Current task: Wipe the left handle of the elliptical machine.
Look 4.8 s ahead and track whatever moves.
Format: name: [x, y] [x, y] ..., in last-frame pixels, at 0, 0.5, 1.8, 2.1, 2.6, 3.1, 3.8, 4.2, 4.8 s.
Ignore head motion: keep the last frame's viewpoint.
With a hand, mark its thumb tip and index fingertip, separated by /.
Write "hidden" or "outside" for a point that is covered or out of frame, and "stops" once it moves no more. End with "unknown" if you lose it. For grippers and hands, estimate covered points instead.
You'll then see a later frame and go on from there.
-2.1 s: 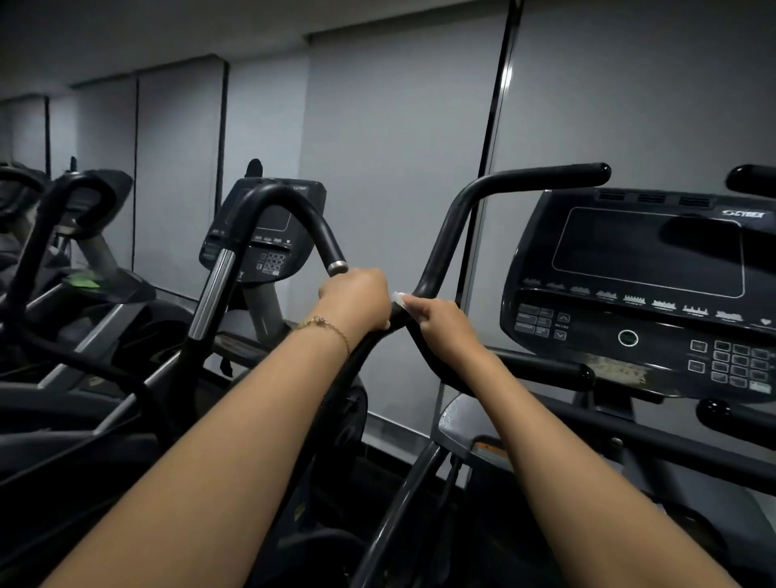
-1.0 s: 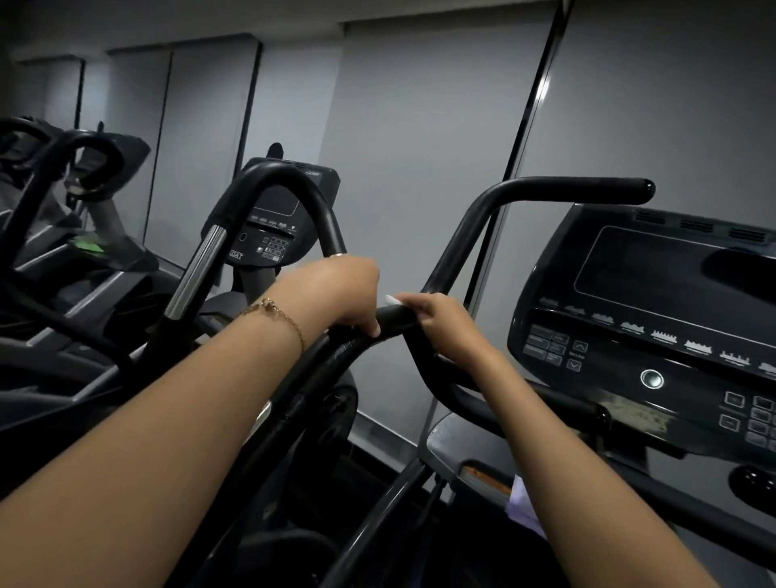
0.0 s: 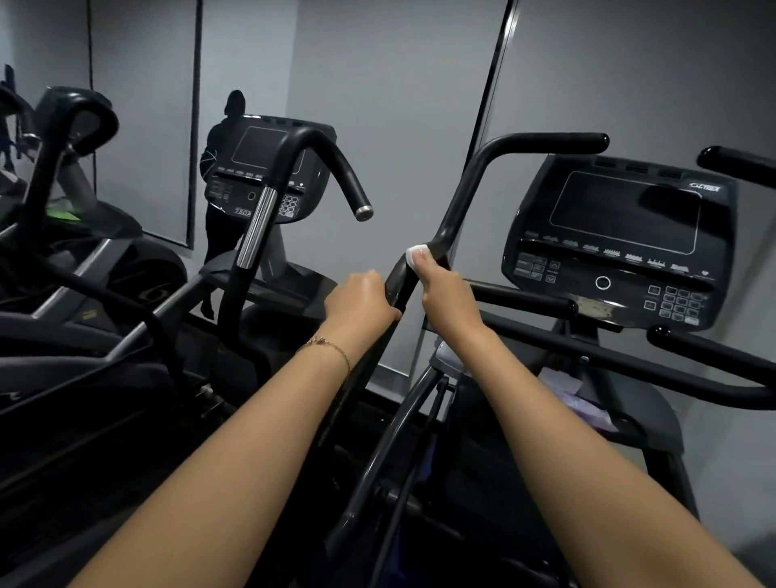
white wet wipe: [416, 255] [407, 269] [370, 333] [354, 358] [347, 375] [324, 406] [274, 495] [282, 481] [270, 506]
left hand: [398, 309]/[380, 304] [384, 325]/[375, 311] [319, 449]/[309, 421] [321, 446]/[308, 421] [307, 446]/[309, 421] [300, 459]/[307, 421] [232, 577]/[226, 547] [230, 586]/[226, 560] outside/[210, 584]
right hand: [435, 280]/[410, 257] [429, 299]/[407, 259] [421, 394]/[378, 346] [390, 406]/[352, 347] [362, 402]/[348, 379] [330, 427]/[333, 417] [275, 511]/[279, 513] [282, 492]/[299, 506] [276, 522]/[274, 510]

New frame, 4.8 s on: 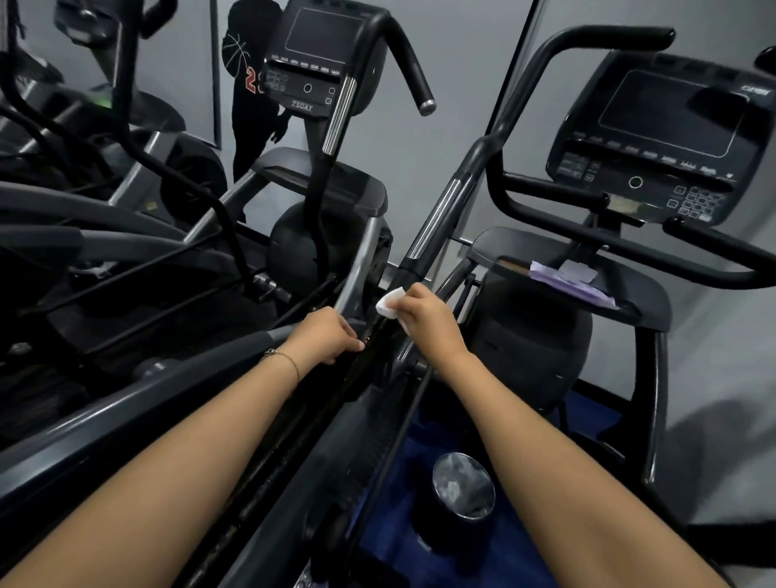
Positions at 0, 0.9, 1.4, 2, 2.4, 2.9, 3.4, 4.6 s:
white wet wipe: [390, 303] [351, 366] [326, 396] [299, 431] [280, 454] [267, 458] [220, 530] [196, 513]
left hand: [364, 345]/[357, 342] [326, 392]/[324, 380] [302, 418]/[305, 401] [275, 456]/[285, 426] [230, 522]/[245, 479] [187, 577]/[182, 555] [179, 572]/[188, 537] [177, 522]/[183, 516]
right hand: [397, 310]/[391, 307] [357, 370]/[348, 366] [331, 402]/[332, 402] [305, 438]/[300, 432] [282, 466]/[280, 461] [275, 473]/[269, 472] [218, 549]/[214, 522] [319, 455]/[293, 429]

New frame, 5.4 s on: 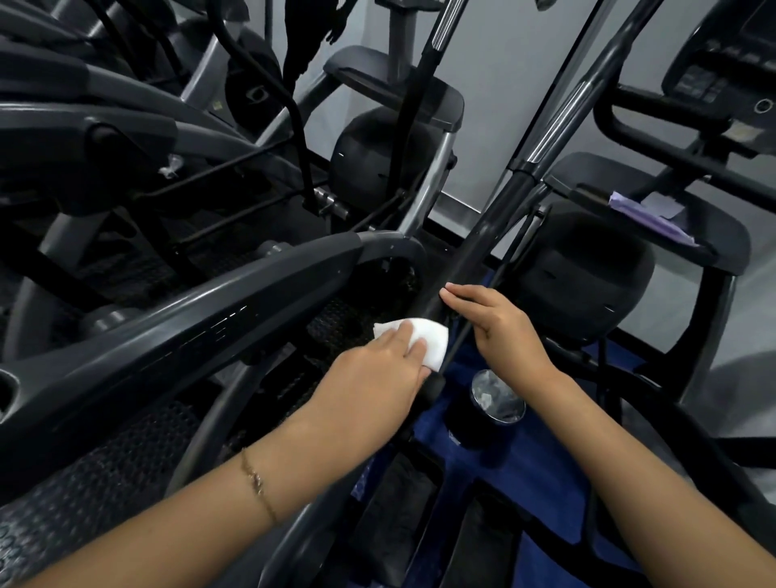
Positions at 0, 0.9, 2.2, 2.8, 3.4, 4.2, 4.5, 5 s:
white wet wipe: [420, 338] [458, 287] [510, 196] [481, 228] [458, 298] [437, 284] [439, 279] [471, 276]
left hand: [422, 369]/[404, 369] [461, 293]/[464, 273] [507, 192]/[502, 189] [482, 230]/[478, 226] [457, 292]/[458, 278] [437, 345]/[433, 314] [428, 341]/[422, 330] [470, 271]/[475, 253]
right hand: [481, 318]/[446, 290] [513, 261]/[483, 226] [544, 210]/[527, 166] [546, 215]/[527, 169] [484, 242]/[465, 213] [448, 290]/[432, 286] [459, 301]/[439, 275] [470, 274]/[463, 265]

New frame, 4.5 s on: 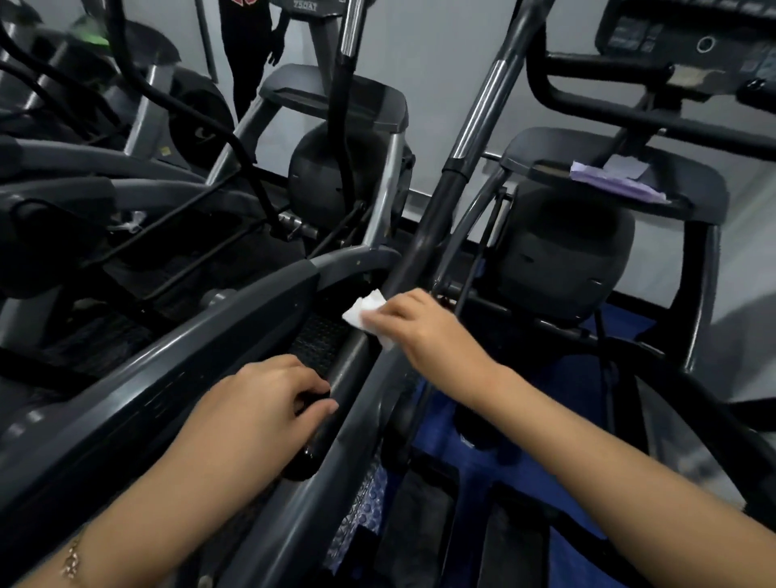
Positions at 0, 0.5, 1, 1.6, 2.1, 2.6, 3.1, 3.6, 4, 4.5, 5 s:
white wet wipe: [366, 313] [414, 294] [394, 351] [432, 290] [474, 112] [509, 88] [511, 83] [530, 45] [535, 34] stops
left hand: [343, 400]/[341, 384] [401, 295]/[407, 272] [397, 293]/[402, 276] [445, 226]/[444, 199] [460, 172]/[449, 149] [506, 90]/[496, 69] [521, 57]/[519, 36] [519, 48]/[519, 36] [520, 50]/[523, 25] [527, 47]/[530, 13] [524, 46]/[524, 23]
right hand: [395, 331]/[365, 309] [413, 293]/[404, 284] [393, 341]/[388, 337] [435, 290]/[436, 277] [487, 133]/[482, 122] [512, 99]/[510, 81] [511, 82]/[510, 79] [528, 36]/[522, 35] [529, 29]/[525, 29] [532, 25]/[529, 24] [534, 25]/[531, 21]

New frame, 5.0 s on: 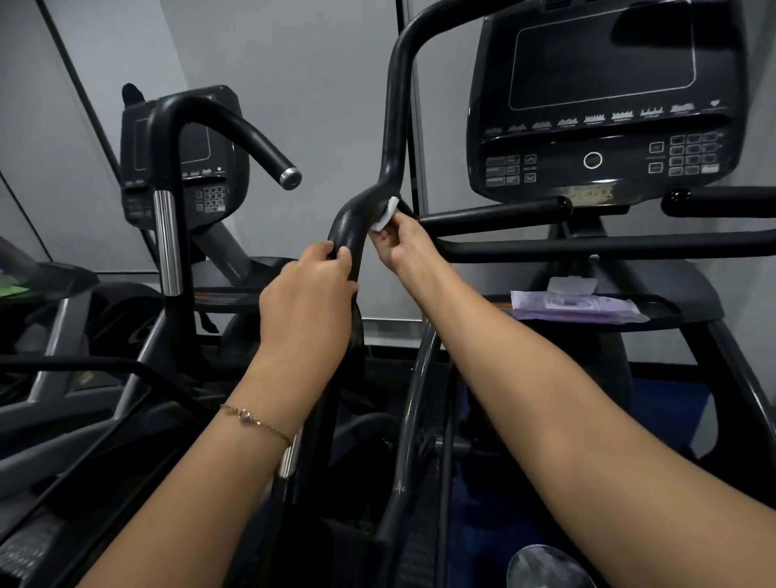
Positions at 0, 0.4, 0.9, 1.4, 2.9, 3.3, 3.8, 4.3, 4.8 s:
white wet wipe: [386, 215] [367, 287] [322, 479] [294, 568] outside outside outside outside hidden
left hand: [347, 267]/[341, 235] [336, 304]/[331, 256] [301, 460]/[287, 417] [303, 463]/[286, 446] outside unknown
right hand: [382, 208]/[375, 207] [361, 274]/[347, 269] [319, 466]/[320, 465] [293, 546]/[291, 569] outside outside outside outside unknown

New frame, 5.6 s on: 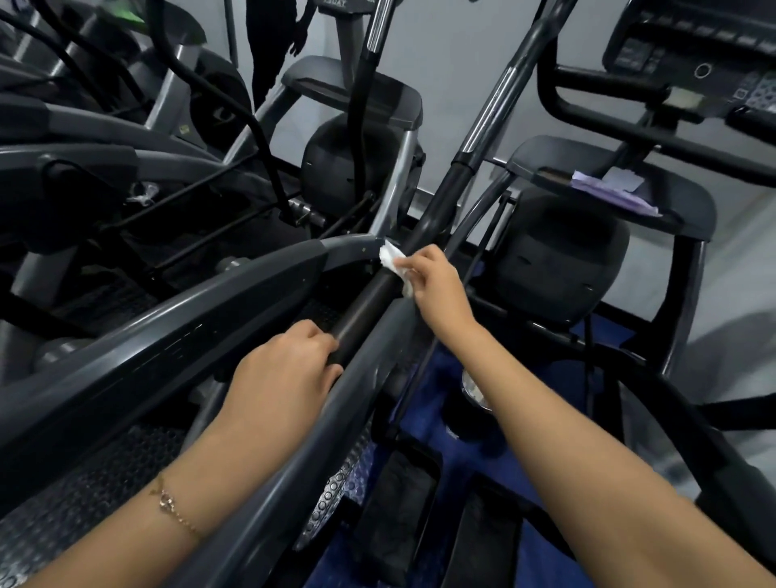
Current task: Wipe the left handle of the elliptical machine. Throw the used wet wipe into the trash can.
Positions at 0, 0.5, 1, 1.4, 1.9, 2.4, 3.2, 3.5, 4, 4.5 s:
white wet wipe: [395, 261] [383, 282] [399, 250] [464, 154] [495, 97] [560, 29] [687, 205] [693, 233] [592, 288] [549, 325]
left hand: [341, 356]/[338, 335] [374, 327]/[370, 306] [406, 282]/[398, 267] [451, 198]/[438, 188] [478, 164]/[468, 153] [478, 184]/[473, 166] [692, 191]/[687, 192] [687, 222]/[694, 214] [585, 278]/[590, 277] [541, 319]/[543, 320]
right hand: [409, 270]/[395, 262] [393, 293]/[378, 276] [423, 252]/[405, 248] [489, 170]/[477, 167] [508, 110]/[500, 107] [569, 28]/[559, 36] [702, 181]/[707, 174] [713, 221]/[713, 216] [602, 282]/[598, 279] [557, 322]/[553, 319]

